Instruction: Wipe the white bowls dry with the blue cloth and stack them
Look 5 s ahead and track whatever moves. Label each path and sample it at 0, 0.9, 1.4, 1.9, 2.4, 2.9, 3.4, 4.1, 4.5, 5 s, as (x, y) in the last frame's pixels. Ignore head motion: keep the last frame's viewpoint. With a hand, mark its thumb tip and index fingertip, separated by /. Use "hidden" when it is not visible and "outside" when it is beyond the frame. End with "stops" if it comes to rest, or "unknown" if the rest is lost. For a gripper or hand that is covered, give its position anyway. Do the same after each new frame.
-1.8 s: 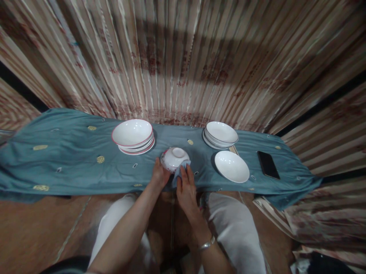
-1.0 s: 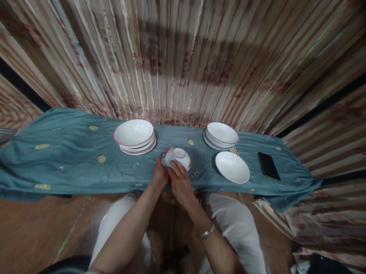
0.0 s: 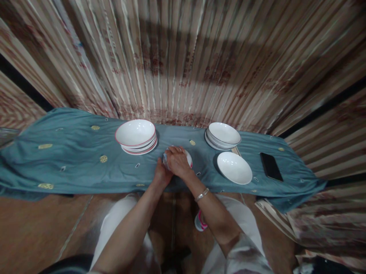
light blue cloth: (168, 154) (179, 148) (188, 153) (185, 161) (184, 165) (177, 164) (175, 161) (180, 164) (178, 167) (172, 159)
right hand: (167, 156)/(165, 155) (181, 144)/(178, 147) (190, 151)/(185, 149) (189, 157)/(185, 151) (186, 163)/(182, 156) (179, 160)/(174, 155) (178, 156)/(174, 152) (184, 158)/(178, 156) (181, 159)/(174, 155) (174, 162)/(170, 157)

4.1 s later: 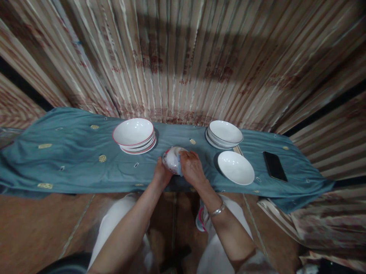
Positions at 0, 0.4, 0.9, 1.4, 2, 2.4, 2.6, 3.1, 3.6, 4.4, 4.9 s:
white bowl with red flower pattern: (176, 160) (176, 159) (177, 158) (176, 160) (177, 160) (178, 160) (178, 160) (179, 158) (181, 153) (183, 155) (189, 158)
light blue cloth: (179, 164) (177, 167) (171, 158) (169, 158) (180, 156) (185, 163) (185, 167) (187, 160) (190, 159) (195, 167) (201, 175)
left hand: (162, 156)/(172, 151) (162, 157)/(172, 151) (162, 156)/(171, 150) (162, 157)/(172, 151) (163, 156)/(173, 150) (167, 153)/(174, 150) (170, 153)/(175, 150) (179, 157)/(178, 152) (186, 160)/(182, 153) (185, 170)/(191, 166) (185, 171)/(180, 153)
right hand: (183, 158)/(177, 155) (180, 159)/(173, 155) (173, 162)/(169, 156) (170, 153)/(170, 152) (181, 152)/(181, 149) (187, 157)/(187, 156) (188, 159)/(187, 160) (191, 154)/(190, 150) (194, 152)/(191, 148) (196, 151)/(194, 154) (203, 160)/(201, 168)

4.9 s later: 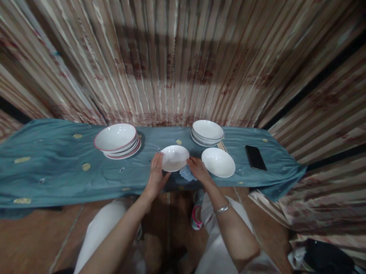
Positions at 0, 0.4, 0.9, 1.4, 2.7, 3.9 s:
light blue cloth: (186, 174) (187, 176) (188, 171) hidden (165, 169) (195, 177)
right hand: (188, 159)/(186, 166) (188, 161)/(186, 168) (188, 158)/(189, 156) (184, 149)/(184, 149) (167, 167)/(159, 171) (192, 165)/(186, 158)

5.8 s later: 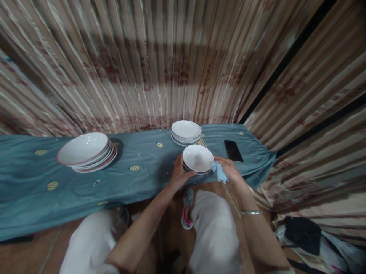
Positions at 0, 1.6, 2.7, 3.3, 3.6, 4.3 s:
light blue cloth: hidden (218, 173) (133, 176) (117, 165) (114, 166) hidden
white bowl with red rim: (83, 150) (83, 150) (83, 150) (84, 152) (81, 152) (105, 148)
left hand: (197, 173)/(185, 153) (199, 173)/(181, 153) (88, 168)/(63, 165) (79, 164)/(66, 157) (77, 163)/(59, 160) (99, 163)/(80, 153)

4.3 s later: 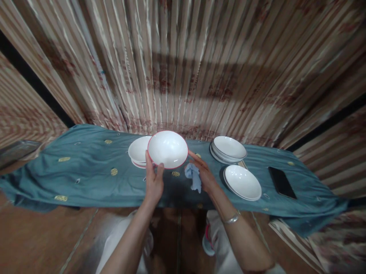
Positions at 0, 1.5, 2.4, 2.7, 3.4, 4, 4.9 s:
light blue cloth: hidden (191, 175) (179, 174) (177, 165) (189, 160) (194, 170) (178, 171)
white bowl with red rim: (168, 150) (189, 170) stops
left hand: (162, 162)/(146, 149) (182, 177)/(177, 165) (181, 175)/(177, 165) stops

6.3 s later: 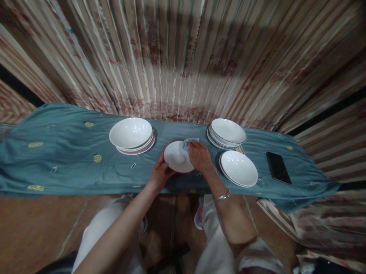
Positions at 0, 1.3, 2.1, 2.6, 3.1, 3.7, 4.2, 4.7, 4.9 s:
light blue cloth: (188, 145) (190, 166) (168, 169) (166, 154) (178, 148) (183, 158) (177, 166) (174, 158) (176, 155)
left hand: (172, 163)/(170, 151) (172, 163)/(170, 151) (165, 159)/(167, 153) (172, 162)/(170, 155) (173, 164)/(171, 151) stops
right hand: (190, 149)/(188, 146) (192, 168)/(191, 165) (170, 169)/(163, 160) (170, 157)/(163, 149) (178, 155)/(173, 148) (187, 160)/(186, 163) (178, 165)/(176, 170) (176, 162)/(169, 158) (179, 161)/(173, 156)

